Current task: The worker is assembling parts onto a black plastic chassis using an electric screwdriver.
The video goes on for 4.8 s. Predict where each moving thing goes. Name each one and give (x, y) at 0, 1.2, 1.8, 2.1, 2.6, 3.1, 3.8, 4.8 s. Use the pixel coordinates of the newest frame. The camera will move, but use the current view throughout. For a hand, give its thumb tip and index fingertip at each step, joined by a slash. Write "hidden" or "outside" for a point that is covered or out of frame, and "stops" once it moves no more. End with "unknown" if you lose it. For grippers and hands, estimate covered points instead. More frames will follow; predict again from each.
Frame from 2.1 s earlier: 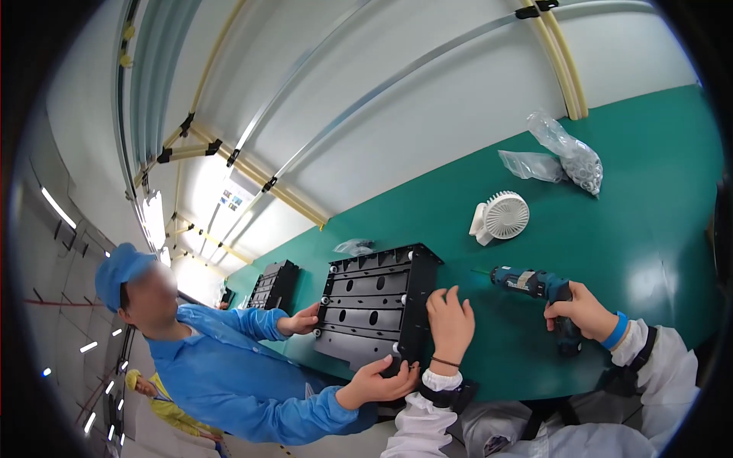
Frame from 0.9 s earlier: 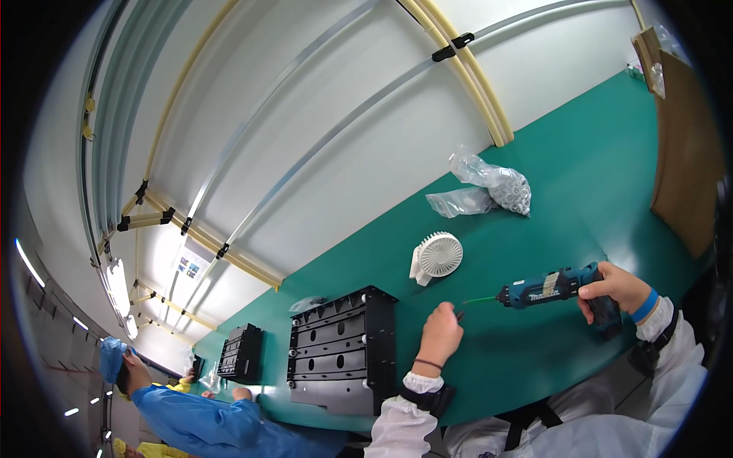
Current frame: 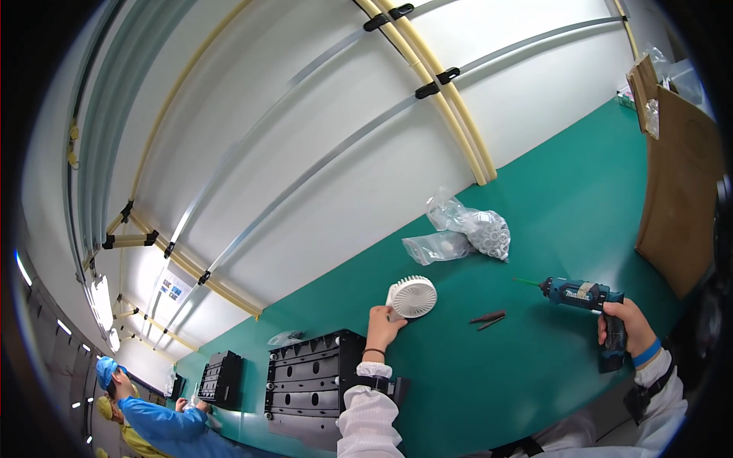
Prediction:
teal cordless electric screwdriver: (584, 295) (582, 306) (577, 357) (570, 372) (571, 377) (567, 381) (547, 391) (569, 335)
long green screwdriver bit: (526, 282) (512, 300) (491, 372) (500, 387) (485, 396) (489, 399) (480, 409) (476, 298)
dark brown socket bit: (489, 317) (481, 312) (448, 370) (487, 396) (435, 393) hidden hidden hidden
small white handheld fan: (411, 298) (402, 282) stops
left hand: (404, 322)/(391, 310) (482, 320)/(477, 311) (469, 379)/(466, 357) (503, 402)/(502, 382) (429, 361)/(452, 352) (499, 414)/(500, 391) (487, 414)/(487, 402) (482, 305)/(479, 297)
right hand: (607, 304)/(602, 312) (608, 316)/(598, 322) (607, 373)/(600, 363) (600, 386)/(597, 377) (603, 392)/(599, 382) (596, 396)/(593, 387) (582, 398)/(582, 395) (607, 347)/(584, 358)

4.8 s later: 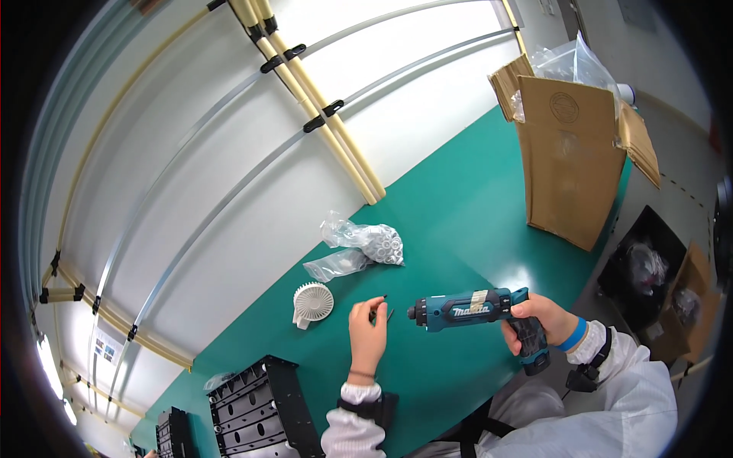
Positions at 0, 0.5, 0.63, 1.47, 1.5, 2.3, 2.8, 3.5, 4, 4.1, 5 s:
teal cordless electric screwdriver: (472, 308) (443, 353) (438, 356) (432, 382) (432, 382) (420, 391) (419, 393) (413, 402) (426, 410) (427, 410) (422, 405)
dark brown socket bit: hidden (401, 383) (399, 388) (407, 406) (407, 406) (405, 412) (413, 415) (404, 423) hidden hidden hidden
left hand: (386, 306)/(383, 301) (427, 371)/(403, 345) (425, 376)/(401, 351) (417, 400)/(417, 381) (418, 402)/(418, 380) (416, 405)/(401, 373) (439, 410)/(404, 377) (435, 421)/(385, 380) (440, 428)/(396, 384) (442, 429)/(398, 385) (394, 428)/(381, 391)
right hand: (514, 308)/(496, 324) (481, 336)/(450, 369) (482, 339)/(448, 371) (468, 395)/(457, 369) (469, 394)/(456, 371) (470, 397)/(443, 380) (460, 402)/(441, 381) (460, 393)/(445, 386) (465, 381)/(458, 385) (466, 382)/(459, 386) (457, 425)/(452, 406)

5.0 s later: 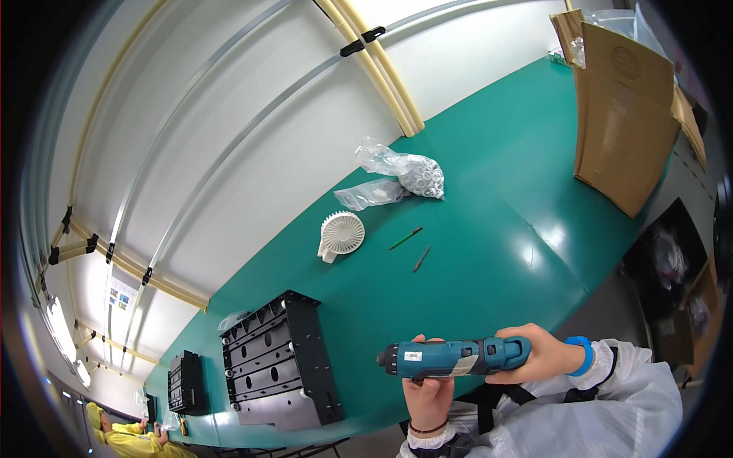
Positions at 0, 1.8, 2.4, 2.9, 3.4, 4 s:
teal cordless electric screwdriver: (458, 357) (463, 327) (463, 326) (447, 337) (434, 355) (434, 363)
dark brown socket bit: hidden (423, 369) (418, 380) (410, 384) (399, 384) (415, 381)
left hand: (427, 382)/(414, 338) (442, 351)/(432, 331) (442, 360)/(414, 331) (428, 365)/(405, 339) (400, 368)/(401, 343) (390, 371)/(390, 339)
right hand: (492, 384)/(489, 362) (489, 353)/(468, 313) (489, 323)/(453, 335) (474, 335)/(443, 334) (463, 385)/(445, 324) (470, 385)/(453, 340)

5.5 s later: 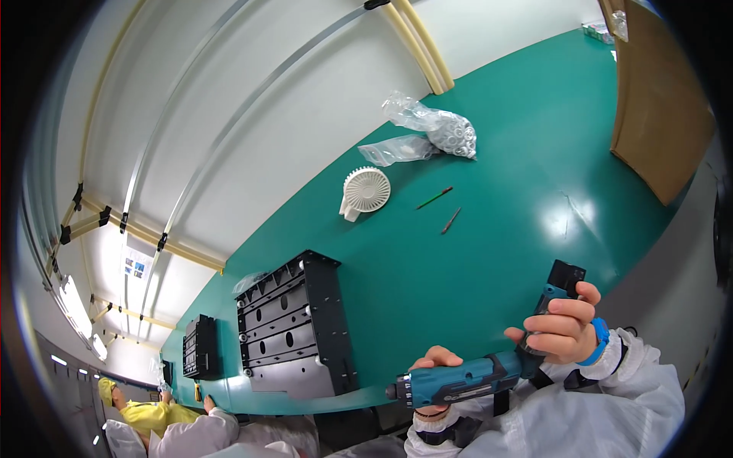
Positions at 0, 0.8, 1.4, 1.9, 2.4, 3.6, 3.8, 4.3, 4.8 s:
teal cordless electric screwdriver: (475, 378) (469, 323) (469, 313) (463, 309) (455, 331) (473, 329) (508, 295) (520, 308) (485, 307)
dark brown socket bit: hidden (410, 366) (418, 364) (415, 355) (425, 351) (422, 355) (423, 354) (444, 341) (381, 342)
left hand: (430, 406)/(414, 359) (422, 346)/(417, 318) (433, 336)/(422, 322) (420, 332)/(424, 316) (393, 336)/(410, 303) (425, 337)/(426, 306) (440, 347)/(427, 307) (438, 360)/(438, 334) (380, 345)/(379, 333)
right hand: (515, 333)/(527, 339) (505, 344)/(498, 302) (517, 317)/(499, 321) (515, 323)/(491, 302) (505, 363)/(488, 319) (520, 356)/(502, 319) (539, 335)/(520, 282) (553, 324)/(530, 287) (525, 322)/(501, 292)

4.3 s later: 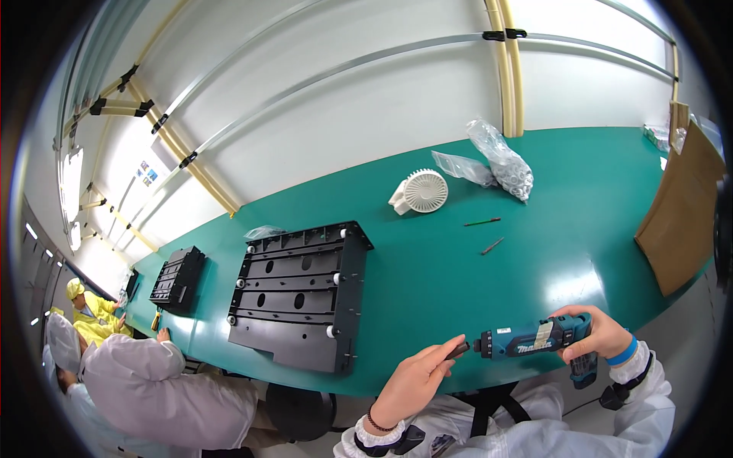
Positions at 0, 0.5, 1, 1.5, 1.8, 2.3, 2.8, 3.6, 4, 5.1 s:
teal cordless electric screwdriver: (538, 337) (511, 327) (503, 333) (479, 348) (477, 351) (476, 354) (471, 355) (465, 352) (422, 299) (440, 248)
dark brown socket bit: (458, 350) (405, 331) (405, 373) (415, 389) (420, 391) (419, 390) (417, 390) (364, 347) (331, 316) (368, 225)
left hand: (447, 366)/(454, 342) (403, 335)/(407, 322) (413, 378)/(413, 365) (419, 403)/(414, 387) (431, 397)/(418, 382) (433, 399)/(423, 387) (423, 396)/(415, 382) (418, 393)/(413, 380) (348, 334)/(307, 308) (434, 305)/(412, 260)
right hand: (564, 356)/(550, 322) (543, 347)/(526, 319) (541, 347)/(520, 310) (513, 343)/(494, 330) (510, 346)/(492, 335) (511, 344)/(493, 337) (507, 349)/(491, 340) (506, 349)/(487, 343) (470, 325)/(444, 282) (470, 283)/(455, 237)

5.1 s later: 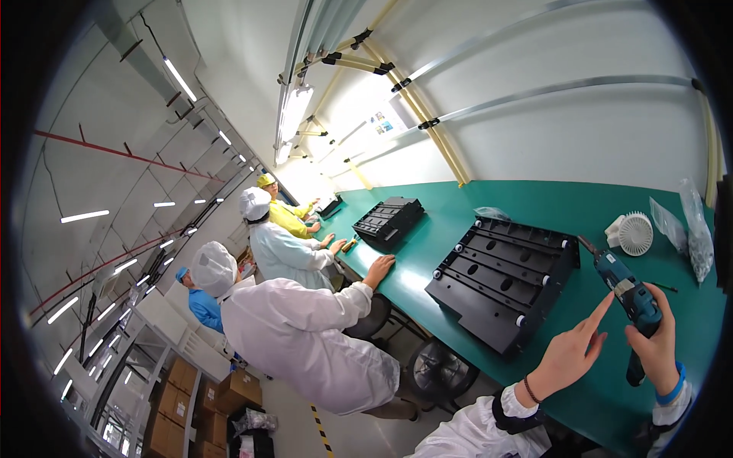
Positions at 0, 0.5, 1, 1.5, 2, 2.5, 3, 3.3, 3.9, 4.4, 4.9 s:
teal cordless electric screwdriver: (628, 291) (609, 316) (585, 356) (565, 378) (507, 335) (497, 336) (444, 366) (446, 375) (451, 374) (456, 378) (447, 376)
dark brown socket bit: (588, 245) (548, 290) (520, 355) (504, 362) (460, 303) (451, 314) (399, 347) (402, 360) (405, 361) (410, 364) (397, 355)
left hand: (600, 338)/(606, 290) (543, 315)/(530, 283) (520, 365)/(530, 345) (500, 374)/(509, 353) (498, 377)/(504, 354) (484, 365)/(485, 335) (444, 398)/(432, 372) (447, 404)/(437, 380) (451, 402)/(444, 379) (454, 406)/(449, 381) (445, 399)/(432, 376)
right hand: (632, 333)/(641, 288) (623, 351)/(623, 312) (612, 378)/(600, 346) (590, 405)/(582, 362) (526, 370)/(524, 326) (530, 363)/(517, 325) (479, 388)/(459, 352) (482, 396)/(461, 363) (485, 394)/(464, 363) (490, 400)/(471, 366) (482, 400)/(464, 365)

